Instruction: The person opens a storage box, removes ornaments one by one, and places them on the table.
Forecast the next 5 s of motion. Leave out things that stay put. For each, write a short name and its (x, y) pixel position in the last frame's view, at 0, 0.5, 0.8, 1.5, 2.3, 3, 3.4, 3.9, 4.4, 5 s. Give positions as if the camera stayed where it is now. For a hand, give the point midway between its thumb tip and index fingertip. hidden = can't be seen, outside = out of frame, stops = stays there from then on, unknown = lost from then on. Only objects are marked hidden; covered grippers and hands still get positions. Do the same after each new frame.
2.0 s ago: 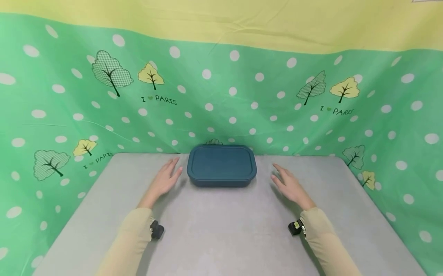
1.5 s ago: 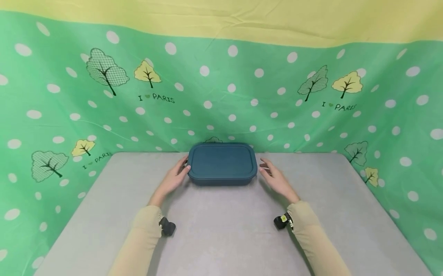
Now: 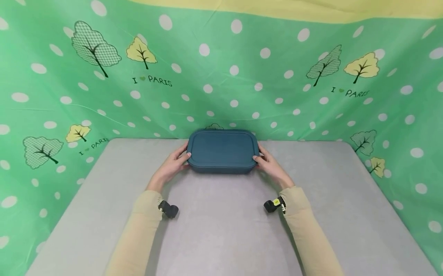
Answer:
blue box lid: (223, 149) (224, 147) (223, 149) (225, 155) (224, 172) (224, 194) (223, 201) (223, 204) stops
left hand: (186, 148) (186, 148) (185, 149) (182, 154) (182, 170) (180, 185) (179, 192) (180, 196) (179, 195) (178, 188)
right hand: (254, 149) (256, 149) (257, 151) (260, 156) (261, 172) (261, 188) (261, 194) (260, 196) (260, 196) (259, 192)

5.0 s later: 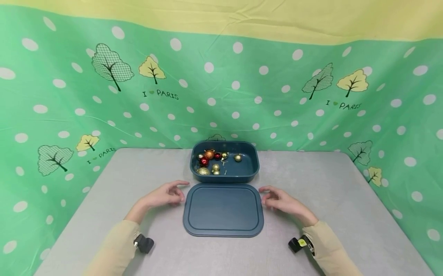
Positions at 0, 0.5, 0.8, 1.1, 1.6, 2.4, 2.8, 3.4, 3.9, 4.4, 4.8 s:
left hand: (182, 194) (183, 181) (184, 173) (185, 165) (187, 165) (190, 160) (191, 163) stops
right hand: (260, 198) (258, 190) (259, 189) (257, 183) (253, 177) (235, 166) (225, 165) (215, 171) (213, 175) stops

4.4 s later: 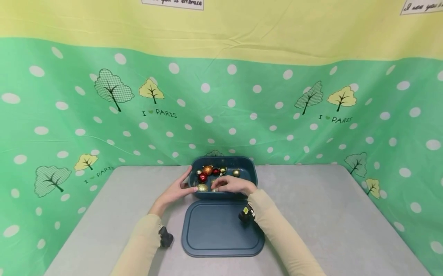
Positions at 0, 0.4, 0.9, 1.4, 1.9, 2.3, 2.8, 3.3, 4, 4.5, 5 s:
small shiny gold ball ornament: (215, 189) (215, 188) (219, 180) (233, 174) (250, 169) (258, 169) (265, 176) (268, 180) stops
right hand: (211, 191) (211, 188) (215, 179) (230, 174) (249, 169) (257, 168) (264, 175) (268, 178) (269, 173) (254, 169) (238, 173)

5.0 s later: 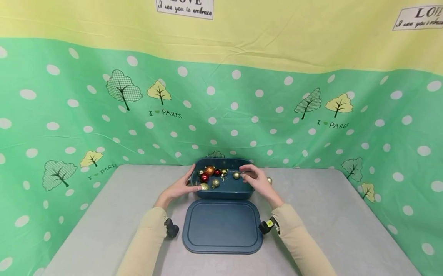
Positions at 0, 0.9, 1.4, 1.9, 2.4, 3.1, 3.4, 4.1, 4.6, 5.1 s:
large glittery gold ball ornament: (204, 186) (204, 186) (204, 186) (204, 186) (203, 186) (203, 185) (205, 184) (214, 182) (221, 179) (229, 174)
right hand: (239, 173) (215, 177) (204, 180) (202, 182) (200, 185) (199, 185) (201, 182) (211, 180) (218, 176) (228, 171)

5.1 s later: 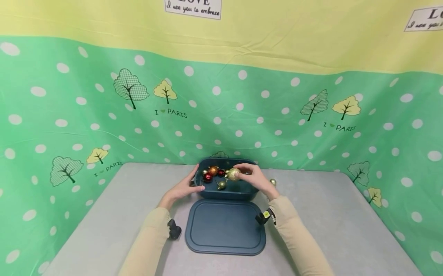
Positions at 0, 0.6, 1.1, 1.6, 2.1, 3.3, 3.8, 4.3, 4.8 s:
large glittery gold ball ornament: (233, 174) (248, 172) (260, 173) (270, 178) (280, 179) (282, 183) stops
right hand: (232, 172) (247, 169) (261, 170) (270, 174) (281, 176) (284, 180) (287, 175) (271, 173) (257, 173)

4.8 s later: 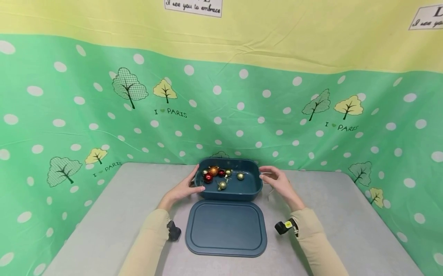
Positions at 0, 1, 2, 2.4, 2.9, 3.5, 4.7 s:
small gold ball ornament: (222, 185) (222, 185) (222, 185) (221, 186) (221, 186) (221, 182) (239, 175)
right hand: (258, 173) (237, 175) (220, 181) (219, 184) (217, 187) (218, 183) (237, 173)

